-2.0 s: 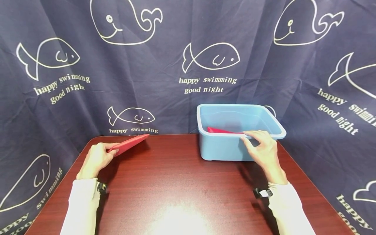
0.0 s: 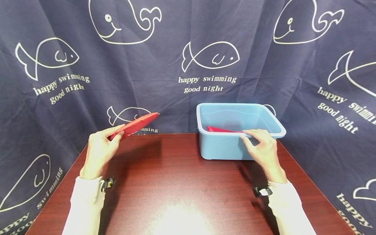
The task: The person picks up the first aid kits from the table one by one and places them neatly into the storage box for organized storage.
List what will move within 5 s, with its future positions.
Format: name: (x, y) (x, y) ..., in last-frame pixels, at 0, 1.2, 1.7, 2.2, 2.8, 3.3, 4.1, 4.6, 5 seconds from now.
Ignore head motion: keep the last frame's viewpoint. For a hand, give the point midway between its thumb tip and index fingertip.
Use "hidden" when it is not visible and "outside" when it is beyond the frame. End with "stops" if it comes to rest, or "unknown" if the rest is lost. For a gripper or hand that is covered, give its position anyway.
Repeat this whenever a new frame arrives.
red first aid pouch: (135, 126) (155, 117) (166, 111) (184, 108) (209, 103) (231, 104) (249, 108) (245, 109) (243, 111)
left hand: (125, 129) (144, 120) (156, 115) (173, 110) (196, 104) (217, 102) (239, 104) (238, 106) (238, 107)

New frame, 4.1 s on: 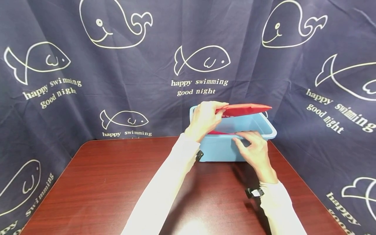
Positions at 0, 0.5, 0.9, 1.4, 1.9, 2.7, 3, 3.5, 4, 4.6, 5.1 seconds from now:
red first aid pouch: (240, 110) (236, 111) (234, 112) (234, 110) (231, 112) (227, 113) (227, 114) (226, 116) (226, 128) (219, 131) (219, 131)
left hand: (230, 106) (230, 108) (229, 108) (229, 106) (228, 107) (225, 110) (225, 111) (225, 113) (224, 123) (215, 120) (204, 117)

